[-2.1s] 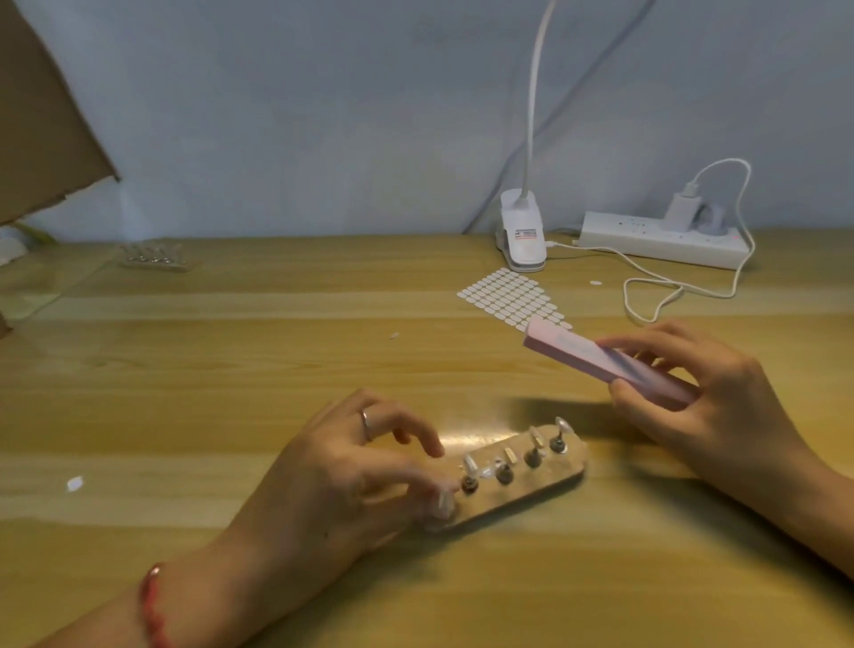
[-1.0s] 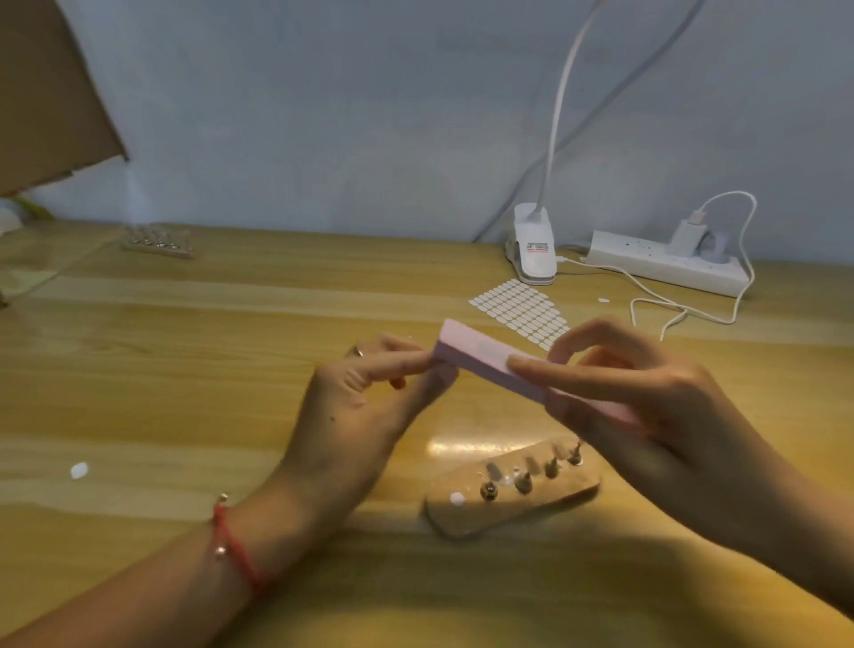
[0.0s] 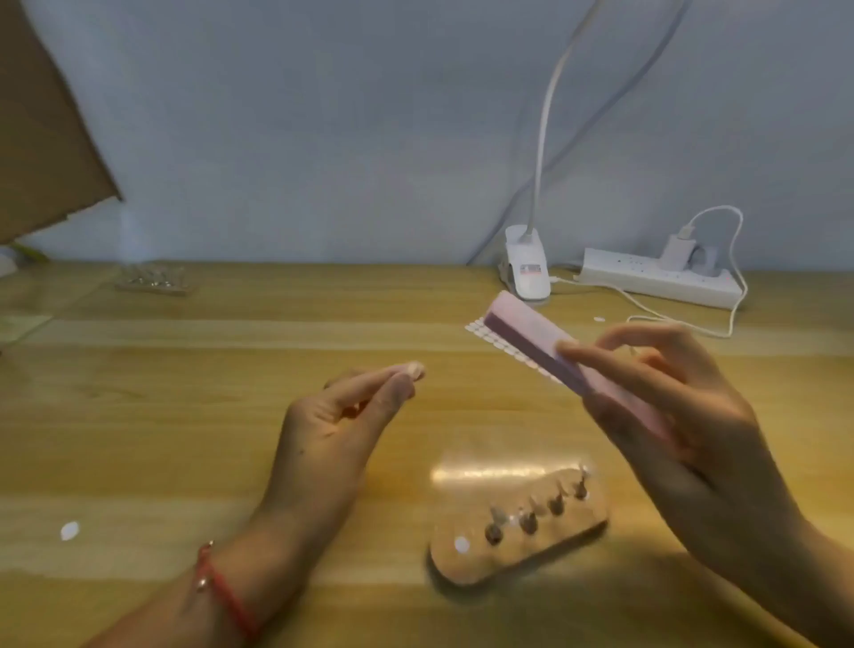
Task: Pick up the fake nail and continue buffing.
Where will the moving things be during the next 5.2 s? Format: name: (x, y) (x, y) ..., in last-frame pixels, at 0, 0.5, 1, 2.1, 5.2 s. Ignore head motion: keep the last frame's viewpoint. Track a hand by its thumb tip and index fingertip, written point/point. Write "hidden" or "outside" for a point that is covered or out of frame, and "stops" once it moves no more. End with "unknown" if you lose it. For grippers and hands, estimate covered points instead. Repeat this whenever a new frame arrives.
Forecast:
pink nail buffer block: (576, 370) (597, 344) (587, 344) (494, 330) hidden
small metal nail holder peg: (407, 377) (424, 384) (416, 379) hidden hidden
left hand: (413, 380)/(432, 368) (456, 396)/(434, 382) (415, 394)/(436, 372) (438, 426)/(453, 424) unknown
right hand: (597, 393)/(557, 345) (613, 361)/(600, 310) (602, 369)/(606, 303) (503, 360)/(452, 352) unknown

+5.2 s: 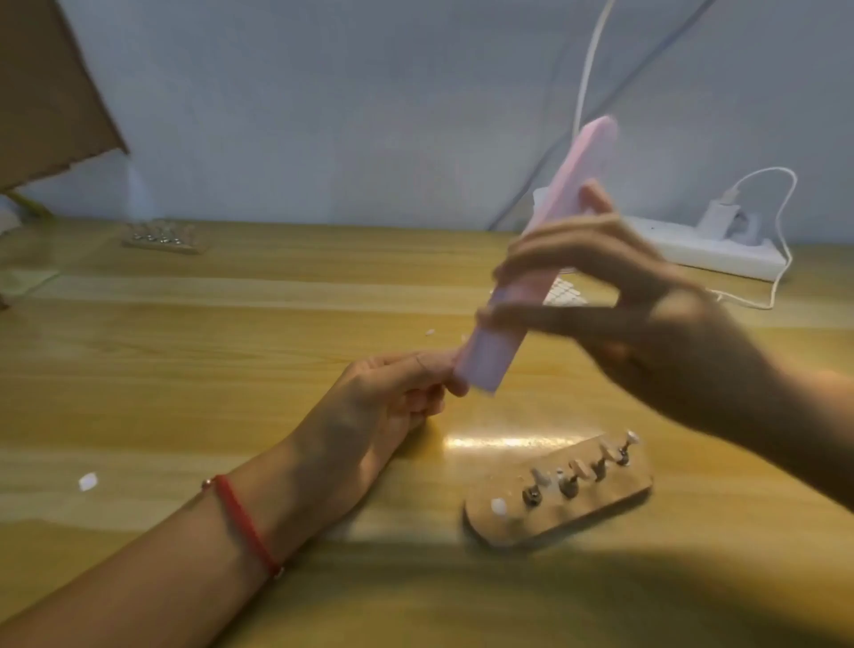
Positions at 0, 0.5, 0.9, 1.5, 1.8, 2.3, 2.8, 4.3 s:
pink nail buffer block: hidden hidden hidden (621, 243) (609, 329) (593, 340) (571, 355) (554, 337)
translucent fake nail tip: hidden hidden hidden (488, 354) (482, 347) (506, 366) (507, 394) (490, 368)
small metal nail holder peg: hidden hidden hidden (482, 362) (478, 355) (499, 374) (500, 399) hidden

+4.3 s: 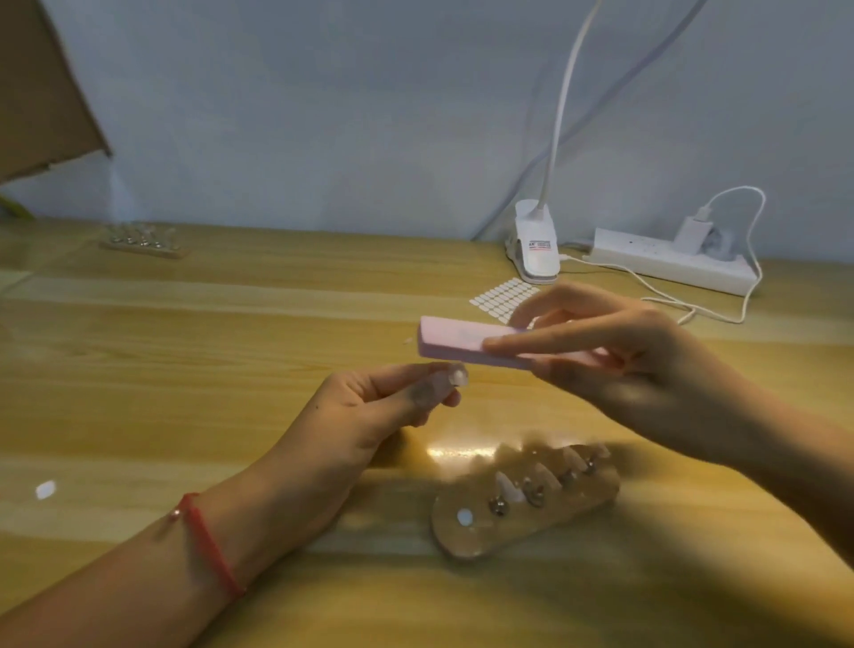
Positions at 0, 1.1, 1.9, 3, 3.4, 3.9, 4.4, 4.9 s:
pink nail buffer block: (520, 347) (489, 377) (480, 382) (531, 371) (479, 371) (523, 371) (524, 372) (606, 306)
translucent fake nail tip: (458, 377) hidden hidden (465, 390) (467, 400) (466, 394) (469, 398) (450, 360)
left hand: (469, 392)/(474, 389) (473, 415)/(477, 417) (453, 405)/(476, 391) (460, 400)/(470, 418) (461, 404)/(476, 411) (461, 405)/(473, 412) (470, 413)/(479, 417) (458, 378)/(464, 389)
right hand: (522, 363)/(473, 336) (502, 398)/(455, 378) (492, 406)/(447, 383) (532, 382)/(491, 356) (495, 387)/(453, 359) (526, 382)/(485, 357) (526, 383)/(485, 357) (598, 322)/(581, 282)

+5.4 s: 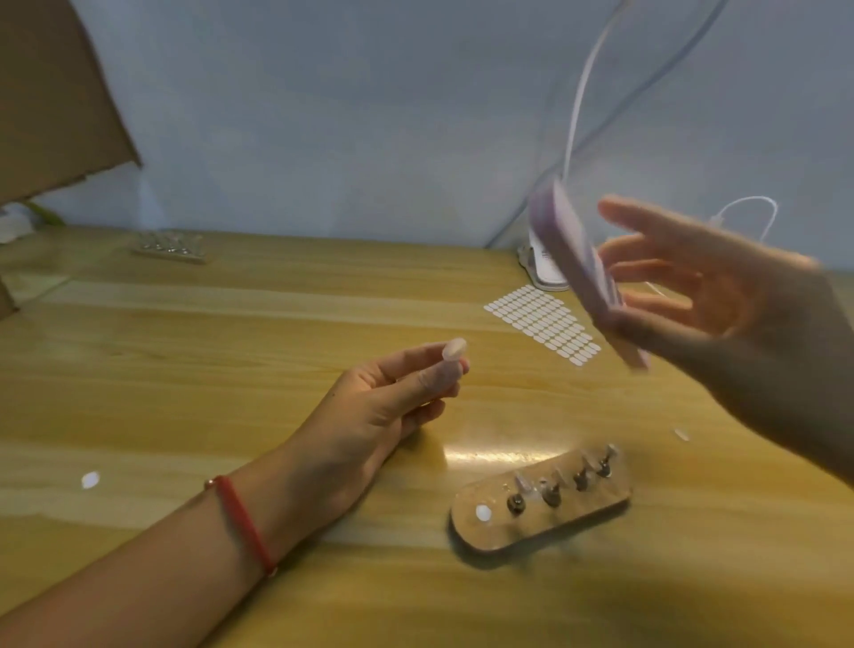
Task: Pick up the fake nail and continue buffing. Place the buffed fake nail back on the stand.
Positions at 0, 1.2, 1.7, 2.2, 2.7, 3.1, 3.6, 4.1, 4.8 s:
pink nail buffer block: (587, 274) (533, 271) (541, 373) stops
translucent fake nail tip: (454, 349) hidden (400, 289) (397, 294) (417, 317) (464, 373) stops
small metal nail holder peg: (454, 359) (454, 352) (452, 346) (450, 344) (457, 352) (478, 377) (471, 377) stops
left hand: (458, 380)/(473, 355) (454, 370)/(476, 360) (449, 352)/(466, 347) (452, 356)/(465, 347) (451, 367)/(466, 347) (475, 388)/(482, 367) (477, 383)/(482, 362) (480, 393)/(480, 388) (479, 393)/(478, 382)
right hand: (606, 331)/(601, 209) (546, 298)/(516, 269) (500, 303)/(466, 287) (417, 293)/(406, 291) (484, 322)/(478, 288) (495, 369)/(489, 322) (487, 386)/(485, 341) (477, 388)/(480, 371) (488, 398)/(488, 379)

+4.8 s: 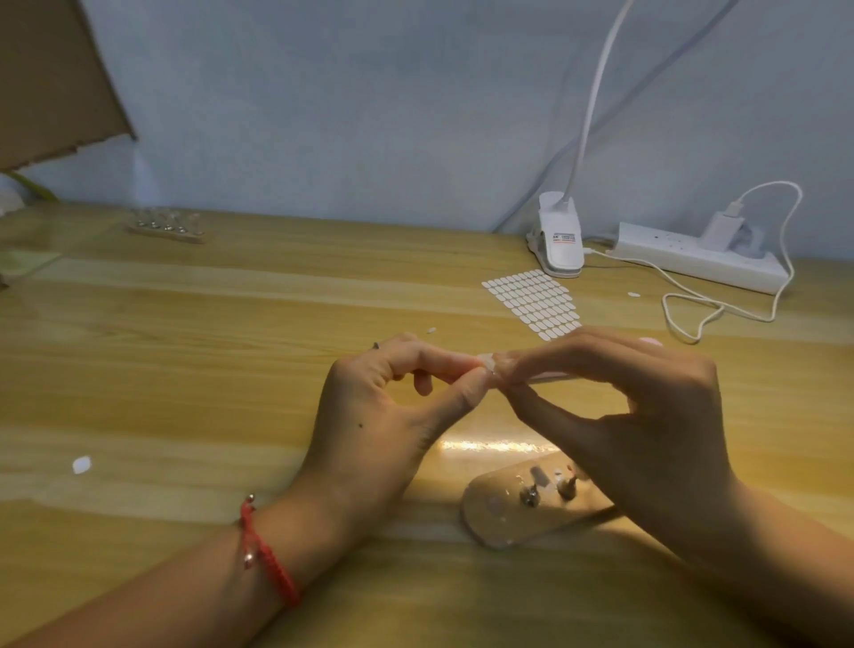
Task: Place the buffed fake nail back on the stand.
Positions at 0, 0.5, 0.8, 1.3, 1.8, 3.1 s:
translucent fake nail tip: (487, 362) (505, 357) (496, 337) (513, 354) (520, 360) (557, 430)
small metal nail holder peg: (482, 367) (486, 365) (474, 346) (483, 357) (491, 368) (521, 422)
left hand: (497, 380)/(494, 369) (496, 375)/(493, 358) (483, 358)/(485, 329) (496, 376)/(501, 343) (490, 377)/(501, 357) (522, 413)/(537, 393)
right hand: (504, 386)/(505, 366) (502, 384)/(503, 359) (527, 367)/(505, 326) (504, 384)/(480, 336) (522, 390)/(511, 365) (545, 436)/(502, 347)

